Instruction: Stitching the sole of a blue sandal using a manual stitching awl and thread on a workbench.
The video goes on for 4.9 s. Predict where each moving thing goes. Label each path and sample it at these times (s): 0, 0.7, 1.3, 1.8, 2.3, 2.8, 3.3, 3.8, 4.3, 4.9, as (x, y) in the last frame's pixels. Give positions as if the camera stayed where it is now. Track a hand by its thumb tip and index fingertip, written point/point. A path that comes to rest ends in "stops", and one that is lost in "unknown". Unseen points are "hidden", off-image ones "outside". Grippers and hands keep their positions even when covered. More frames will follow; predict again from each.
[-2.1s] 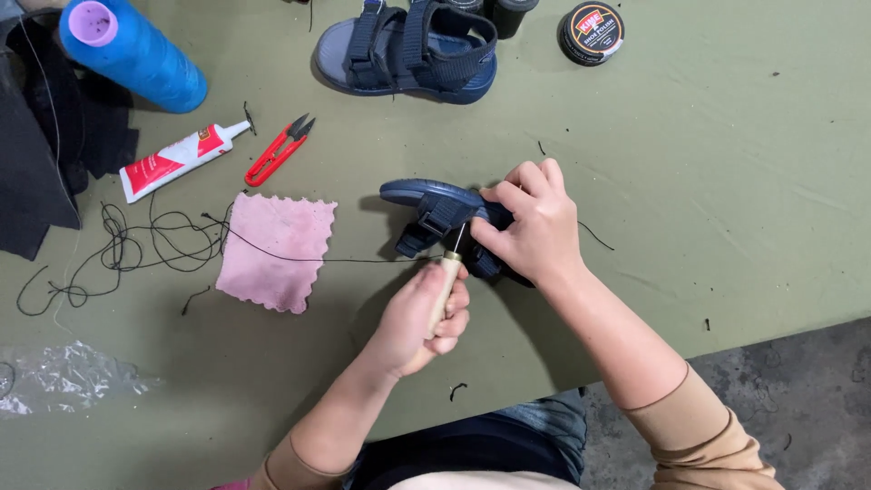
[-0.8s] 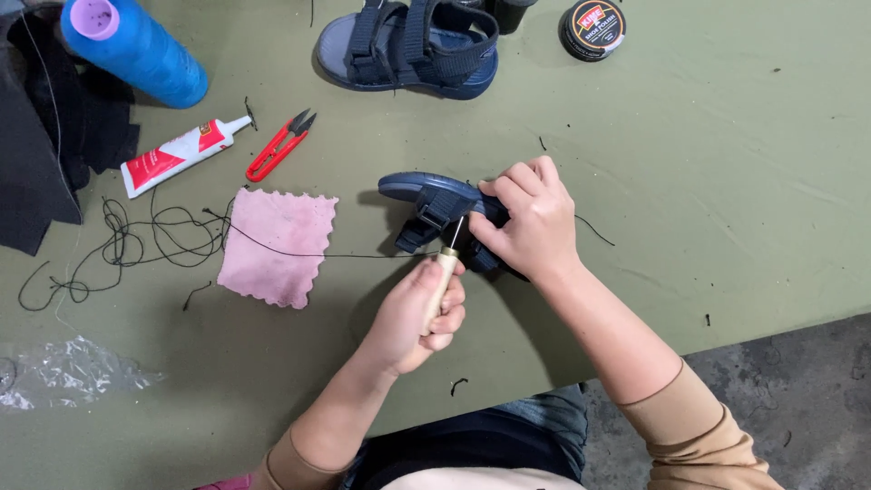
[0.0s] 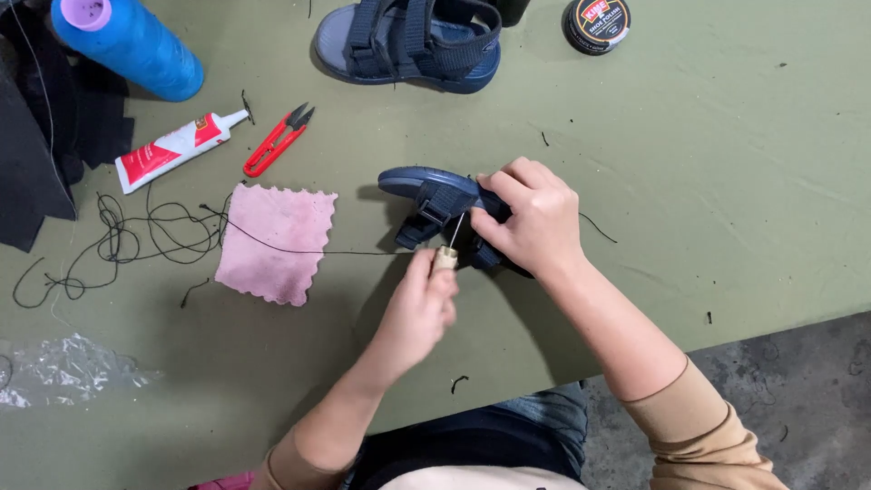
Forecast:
navy blue sandal: (449, 210) (467, 186) (464, 196) (463, 205) (470, 209) (471, 209) (476, 205) (452, 224) (457, 243) (438, 254)
wooden-handled stitching awl: (445, 259) (446, 270) (439, 263) (431, 254) (445, 265) (450, 269) (429, 288) (206, 252) (379, 126) (379, 131)
black stitching thread: (357, 252) (357, 252) (357, 252) (357, 252) (357, 252) (357, 252) (357, 223) (310, 243) (479, 230) (464, 237)
left hand: (441, 267)/(447, 260) (437, 265)/(460, 269) (435, 268)/(451, 268) (426, 261)/(443, 258) (439, 268)/(458, 267) (444, 274)/(463, 273) (430, 302)/(439, 281) (250, 238)/(215, 229) (420, 135)/(419, 126) (408, 132)/(406, 138)
right hand: (479, 198)/(485, 186) (486, 175)/(498, 159) (483, 188)/(493, 172) (483, 195)/(491, 182) (489, 200)/(495, 184) (491, 201)/(495, 185) (498, 198)/(505, 181) (469, 226)/(487, 206) (476, 233)/(478, 234) (464, 229)/(460, 236)

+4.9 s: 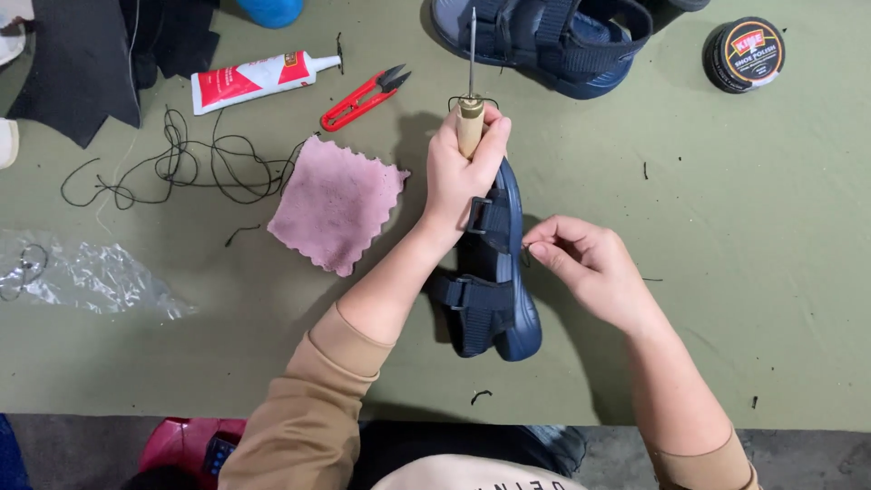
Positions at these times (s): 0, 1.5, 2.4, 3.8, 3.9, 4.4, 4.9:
navy blue sandal: (495, 261) (497, 271) (471, 279) (496, 268) stops
wooden-handled stitching awl: (471, 112) (481, 122) (467, 122) (478, 141) stops
black stitching thread: (527, 250) (545, 265) (622, 274) (638, 281) (638, 281) (627, 264) (636, 264)
left hand: (504, 122)/(499, 128) (512, 146)/(504, 161) (504, 150)/(497, 156) (444, 246)/(453, 240) (460, 271)/(471, 257) (473, 266)/(468, 279) (388, 286)/(406, 304)
right hand: (531, 243)/(523, 248) (604, 252)/(604, 282) (743, 302)/(739, 309) (490, 325)/(517, 276) (491, 323)/(516, 275) (484, 316)/(511, 271) (487, 315)/(512, 273)

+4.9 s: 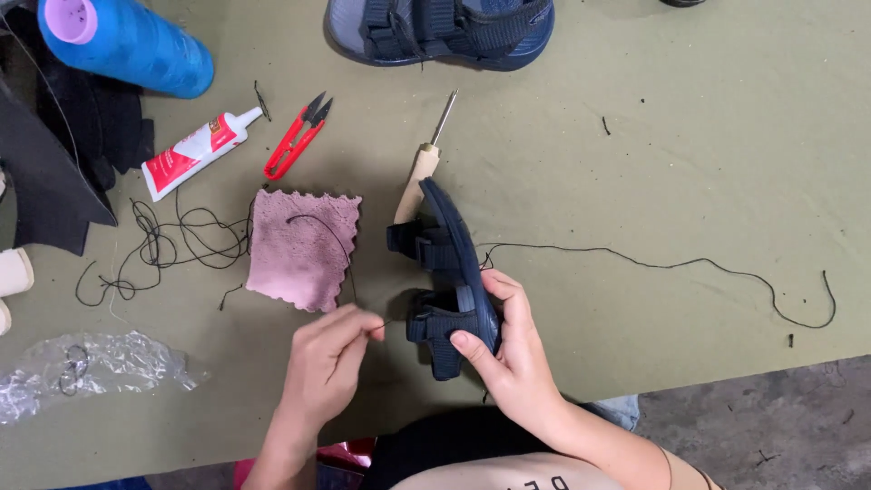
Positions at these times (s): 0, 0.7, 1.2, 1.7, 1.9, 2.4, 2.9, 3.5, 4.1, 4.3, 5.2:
navy blue sandal: (456, 279) (455, 281) (426, 275) (409, 278) (415, 269) (407, 263) (409, 262) (444, 274) (418, 278) (406, 279) (403, 283)
black stitching thread: (599, 249) (583, 257) (576, 272) (549, 263) (508, 242) (520, 237) (510, 241) (559, 239) (481, 266) (471, 271) (482, 293)
left hand: (358, 327)/(380, 341) (305, 363)/(328, 360) (404, 286)/(412, 305) (393, 257)/(398, 255) (377, 252)/(382, 247) (337, 208)/(341, 205) (341, 198)/(348, 196) (418, 282)/(426, 280) (393, 283)/(393, 301) (378, 272)/(379, 291) (358, 304)/(353, 306)
right hand: (459, 333)/(482, 280) (456, 336)/(478, 283) (421, 348)/(460, 270) (427, 325)/(436, 269) (459, 270)/(446, 236) (511, 237)/(476, 246) (493, 245)/(464, 261) (546, 239)/(508, 248) (434, 322)/(477, 314) (410, 317)/(470, 318) (418, 328)/(429, 298)

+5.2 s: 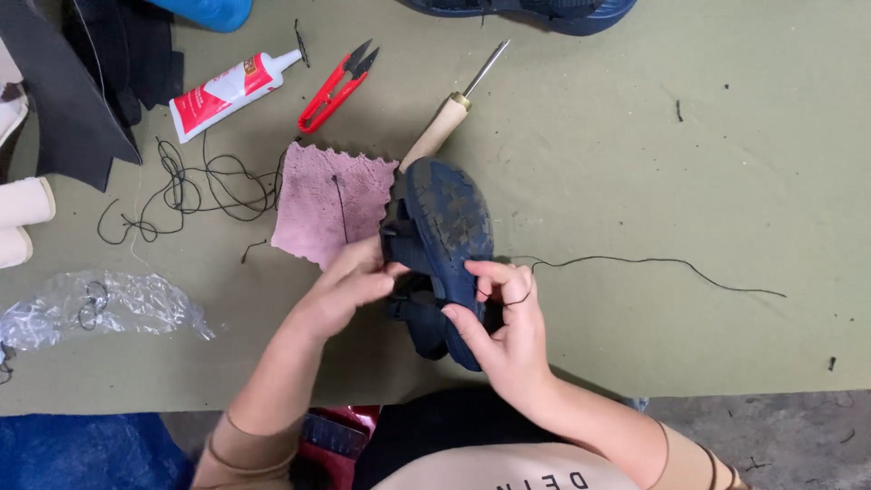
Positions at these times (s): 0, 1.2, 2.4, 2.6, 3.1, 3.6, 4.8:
navy blue sandal: (444, 259) (506, 244) (517, 242) (516, 242) (514, 241) (511, 245) (504, 259)
black stitching thread: (528, 279) (569, 302) (577, 273) (569, 271) (586, 272) (665, 176) (665, 176)
left hand: (396, 275)/(388, 276) (445, 201)/(433, 237) (461, 200)/(450, 234) (461, 201)/(450, 234) (459, 200)/(445, 234) (448, 204)/(433, 237) (466, 211)/(454, 244)
right hand: (454, 307)/(469, 277) (495, 323)/(488, 325) (516, 297)/(502, 274) (521, 299)/(503, 279) (535, 319)/(505, 300) (605, 325)/(587, 282) (502, 231)/(536, 156)

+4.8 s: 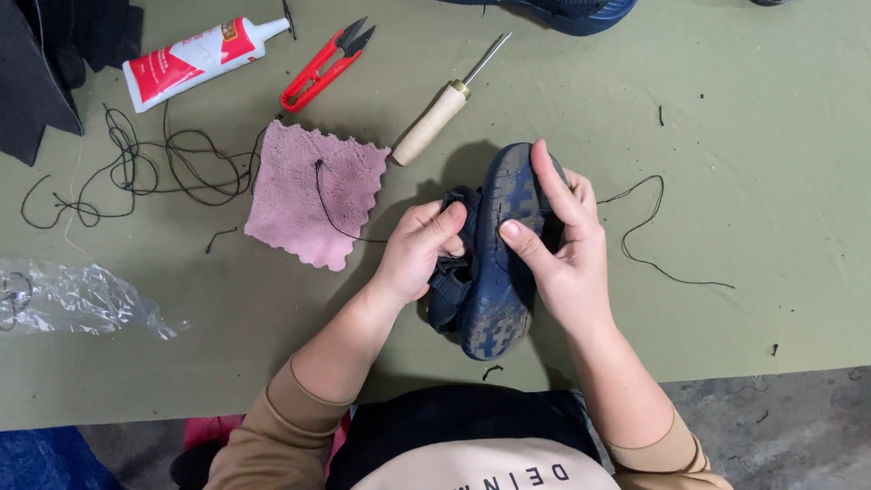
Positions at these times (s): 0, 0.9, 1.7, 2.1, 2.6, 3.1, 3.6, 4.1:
left hand: (459, 205)/(444, 238) (488, 234)/(492, 226) (492, 251)/(475, 266) (490, 239)/(468, 267) (485, 229)/(461, 247) (487, 243)/(474, 258) (479, 229)/(480, 242) (481, 239)/(494, 239)
right hand: (505, 225)/(540, 150) (497, 234)/(536, 145) (505, 249)/(519, 158) (501, 239)/(523, 161) (508, 236)/(517, 144) (508, 242)/(511, 158) (506, 238)/(513, 150) (496, 234)/(501, 168)

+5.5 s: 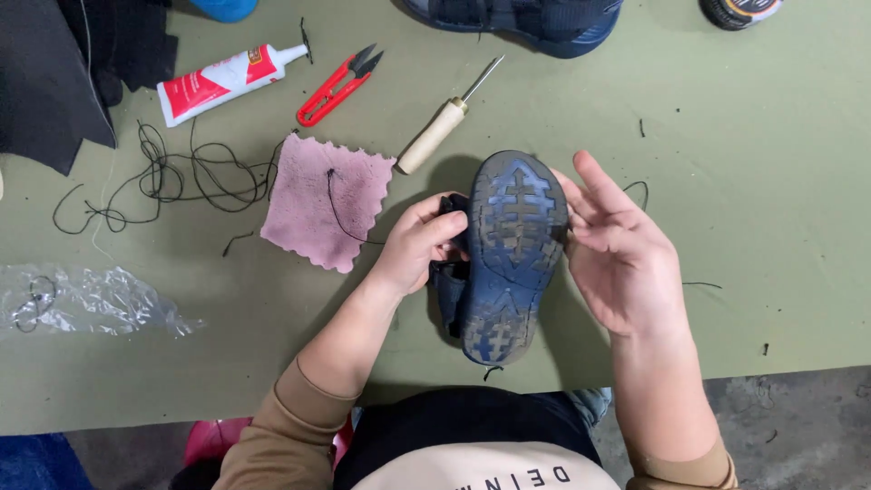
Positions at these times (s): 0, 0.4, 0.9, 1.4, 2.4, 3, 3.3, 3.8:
navy blue sandal: (506, 259) (484, 265) (488, 255) (482, 259) (431, 272) (466, 248) (477, 248) (513, 239)
left hand: (463, 217)/(468, 217) (440, 211)/(445, 216) (440, 204)/(442, 198) (430, 212)/(437, 206) (405, 189)/(437, 185) (413, 225)/(431, 238) (427, 231)/(447, 242) (587, 346)/(604, 285)
right hand: (580, 242)/(577, 163) (562, 257)/(571, 181) (548, 255)/(571, 172) (565, 224)/(564, 167) (464, 307)/(497, 207) (501, 257)/(506, 198) (504, 261)/(512, 196) (565, 276)/(545, 176)

